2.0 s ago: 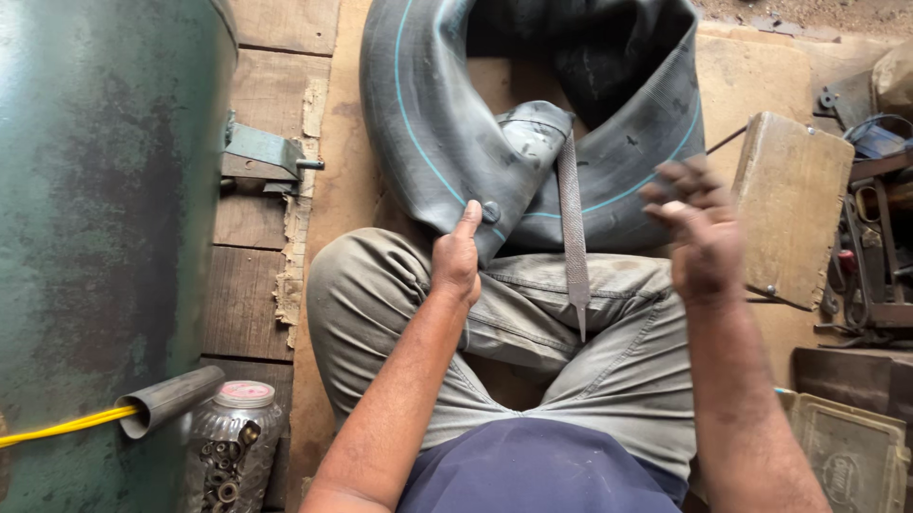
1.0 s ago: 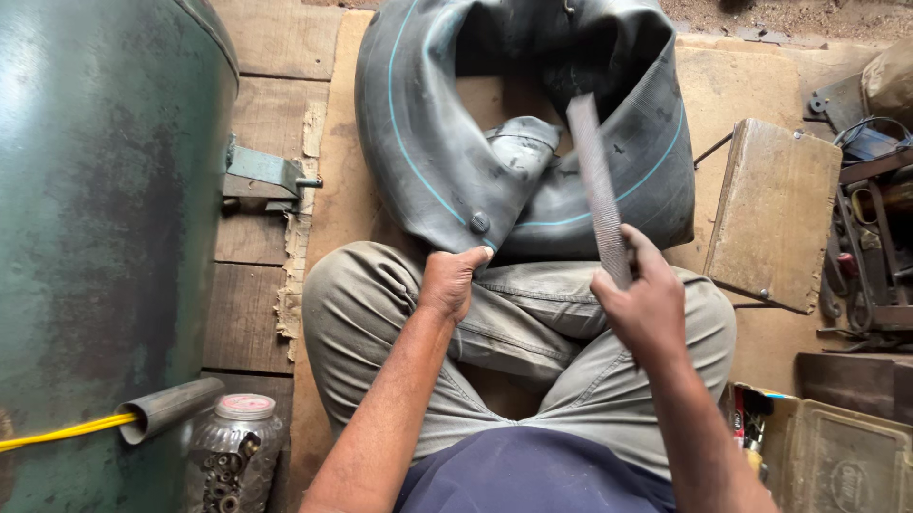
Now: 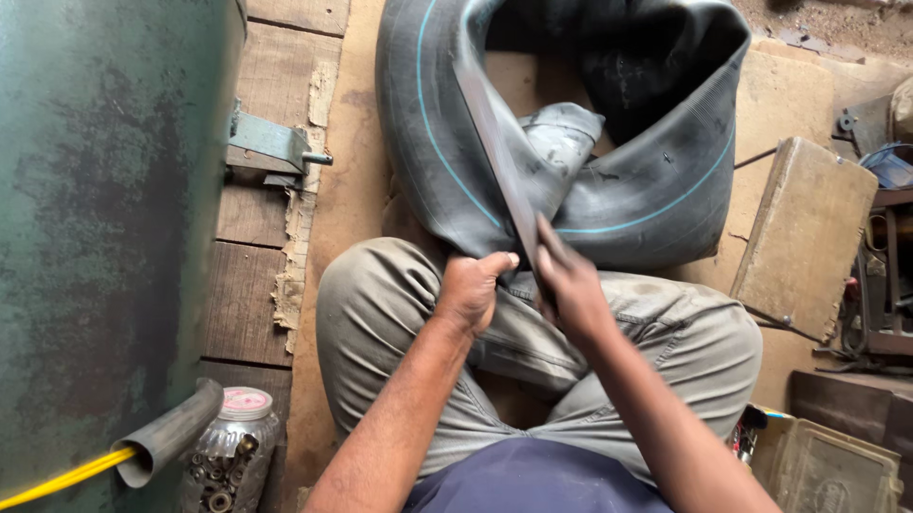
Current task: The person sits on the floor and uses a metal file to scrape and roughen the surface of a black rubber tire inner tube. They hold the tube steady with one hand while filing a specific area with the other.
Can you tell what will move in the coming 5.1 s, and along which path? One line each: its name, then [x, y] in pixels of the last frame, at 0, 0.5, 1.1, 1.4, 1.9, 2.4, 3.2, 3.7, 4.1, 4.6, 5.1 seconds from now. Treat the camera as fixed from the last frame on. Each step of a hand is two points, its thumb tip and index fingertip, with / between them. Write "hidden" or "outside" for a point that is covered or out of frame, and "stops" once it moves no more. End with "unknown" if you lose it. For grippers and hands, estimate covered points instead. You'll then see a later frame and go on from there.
long flat metal file: [502, 171] [533, 256] [518, 238] [534, 193] [502, 114] [477, 132] [533, 211] [501, 125] [497, 204] [542, 275] [548, 291]
left hand: [515, 260]/[515, 240] [517, 265]/[518, 245] [510, 262]/[513, 246] [505, 256]/[500, 227] [500, 252]/[498, 226] [500, 250]/[501, 230] [502, 252]/[496, 222] [500, 248]/[497, 220] [499, 244]/[501, 230] [502, 249]/[502, 235] [494, 254]/[489, 226]
right hand: [548, 269]/[546, 236] [566, 329]/[561, 296] [558, 318]/[552, 284] [568, 273]/[567, 234] [539, 220]/[539, 185] [522, 225]/[521, 192] [572, 283]/[569, 246] [537, 224]/[535, 192] [540, 278]/[539, 243] [576, 335]/[569, 297] [583, 339]/[576, 302]

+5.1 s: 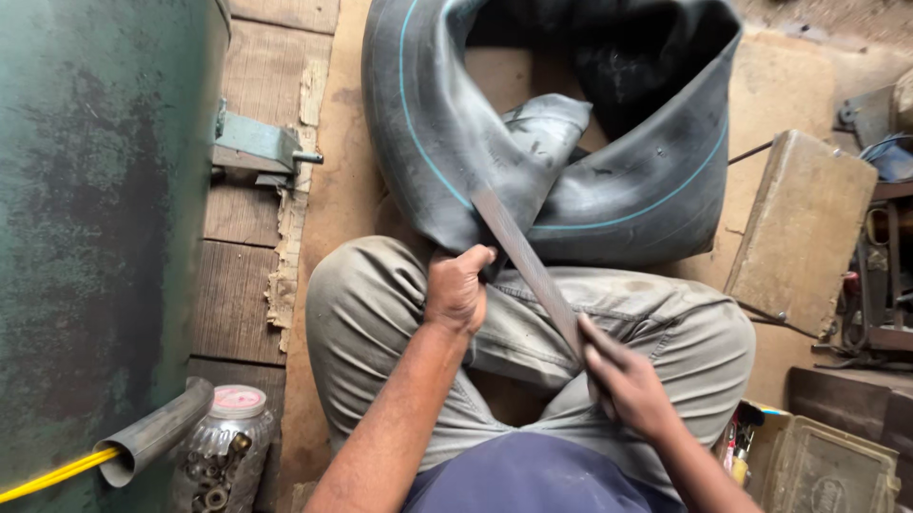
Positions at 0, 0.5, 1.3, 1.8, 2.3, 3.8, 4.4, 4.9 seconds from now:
long flat metal file: [544, 288] [523, 188] [544, 286] [550, 270] [527, 162] [518, 237] [527, 250] [545, 285]
left hand: [489, 251]/[484, 223] [488, 248]/[482, 218] [503, 253]/[504, 239] [501, 252]/[499, 239] [501, 250]/[496, 222] [499, 247]/[498, 230] [502, 253]/[502, 238] [500, 256]/[500, 245]
right hand: [579, 336]/[572, 299] [552, 260]/[551, 224] [573, 343]/[569, 307] [583, 324]/[578, 289] [565, 257]/[564, 224] [544, 306]/[543, 273] [553, 317]/[553, 283] [570, 343]/[568, 309]

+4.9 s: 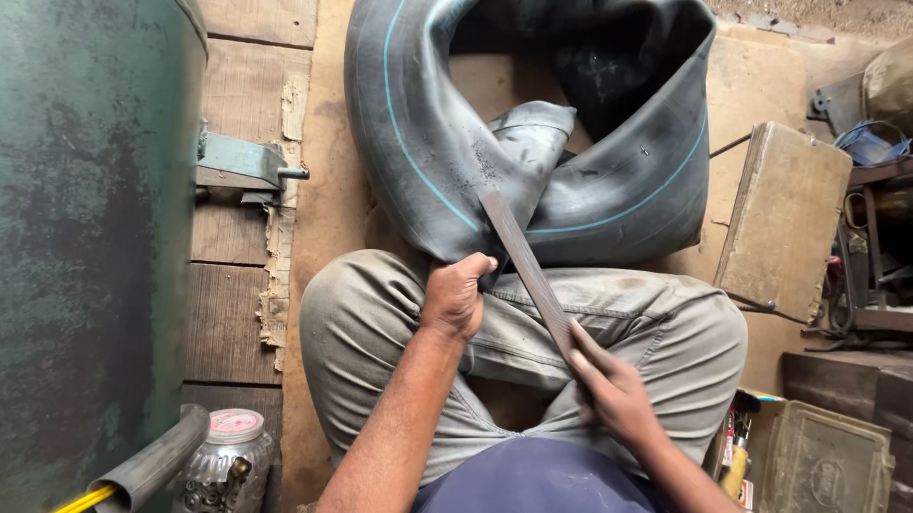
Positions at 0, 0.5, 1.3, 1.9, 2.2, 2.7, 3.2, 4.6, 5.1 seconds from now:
long flat metal file: [538, 286] [542, 261] [523, 255] [531, 270] [494, 118] [465, 133] [504, 220] [471, 132] [494, 201]
right hand: [566, 344]/[562, 309] [568, 317]/[561, 285] [556, 318]/[553, 286] [559, 326]/[557, 295] [528, 210]/[529, 179] [513, 225]/[514, 194] [536, 286]/[537, 253] [511, 215]/[511, 185] [523, 263]/[521, 233]

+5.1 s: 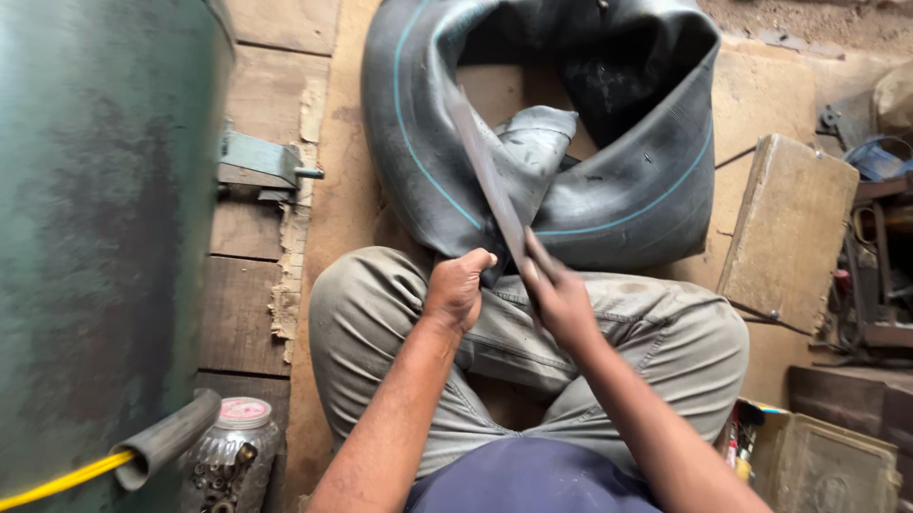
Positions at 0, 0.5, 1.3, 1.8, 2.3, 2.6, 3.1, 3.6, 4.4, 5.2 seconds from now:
long flat metal file: [502, 207] [540, 282] [485, 155] [529, 257] [553, 286] [491, 131] [519, 231] [553, 291] [492, 197] [488, 127]
left hand: [494, 260]/[497, 252] [499, 261]/[501, 258] [495, 254]/[498, 250] [499, 258]/[501, 256] [505, 262]/[505, 256] [504, 255]/[506, 252] [501, 259]/[504, 255] [503, 257]/[502, 238] [500, 250]/[498, 230] [489, 257]/[489, 235]
right hand: [529, 268]/[528, 239] [566, 339]/[564, 307] [524, 238]/[525, 209] [553, 318]/[553, 286] [571, 331]/[572, 295] [527, 222]/[528, 192] [546, 295]/[543, 261] [579, 342]/[578, 309] [533, 274]/[537, 241] [533, 255]/[537, 224]

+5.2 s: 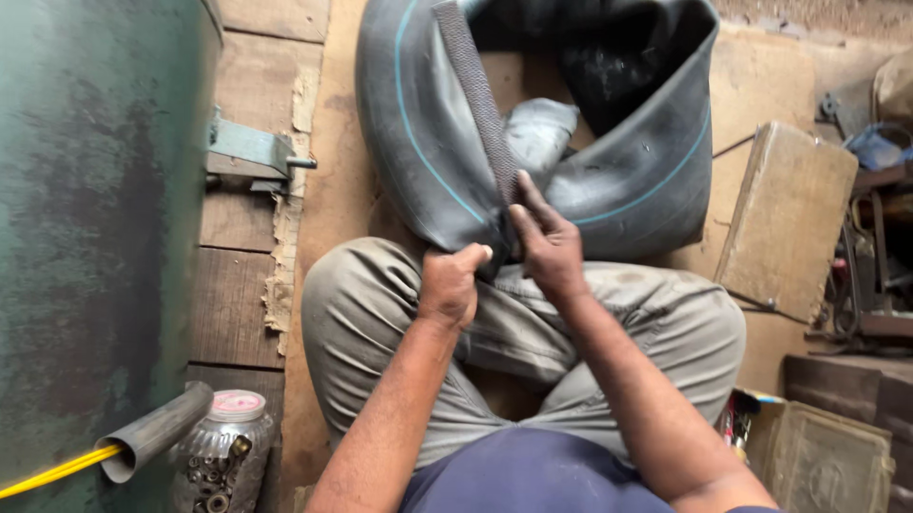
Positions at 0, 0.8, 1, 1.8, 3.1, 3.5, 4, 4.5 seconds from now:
long flat metal file: [484, 115] [548, 241] [523, 248] [464, 124] [486, 103] [540, 275] [621, 89] [607, 204]
left hand: [485, 247]/[484, 225] [499, 249]/[495, 229] [498, 250]/[496, 235] [491, 248]/[488, 224] [491, 246]/[489, 222] [496, 253]/[495, 235] [484, 240]/[487, 225] [472, 228]/[475, 222]
right hand: [529, 245]/[534, 215] [578, 299]/[579, 269] [555, 313]/[559, 281] [511, 219]/[515, 184] [523, 202]/[525, 167] [569, 332]/[572, 301] [642, 168]/[621, 142] [592, 229]/[598, 200]

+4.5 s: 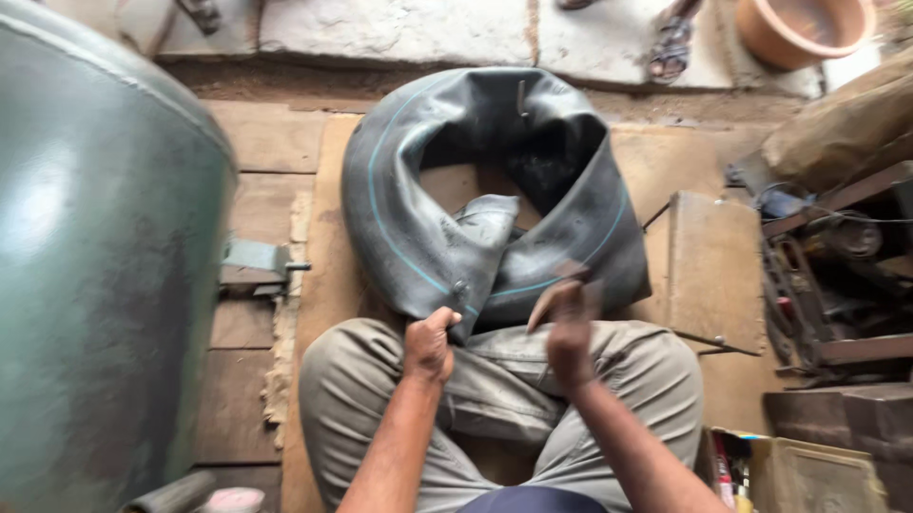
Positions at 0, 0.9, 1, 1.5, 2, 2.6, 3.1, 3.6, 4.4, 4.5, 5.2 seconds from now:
long flat metal file: [568, 274] [483, 283] [486, 281] [494, 295] [491, 293] [527, 346] [470, 228] [440, 229] [466, 235] [517, 316] [528, 354]
left hand: [455, 311]/[458, 304] [431, 290]/[444, 287] [429, 296]/[445, 293] [423, 325]/[439, 316] [426, 320]/[438, 312] [471, 329]/[467, 315] [473, 317]/[468, 298] [473, 318]/[471, 306] [468, 323]/[465, 307] [474, 324]/[470, 312] [477, 328]/[474, 317]
right hand: [560, 297]/[560, 271] [513, 337]/[515, 348] [519, 339]/[521, 354] [534, 364]/[528, 378] [531, 363]/[523, 370] [574, 405]/[568, 367] [507, 289]/[509, 261] [485, 293]/[485, 263] [512, 305]/[511, 275] [551, 360]/[547, 327] [562, 397]/[557, 363]

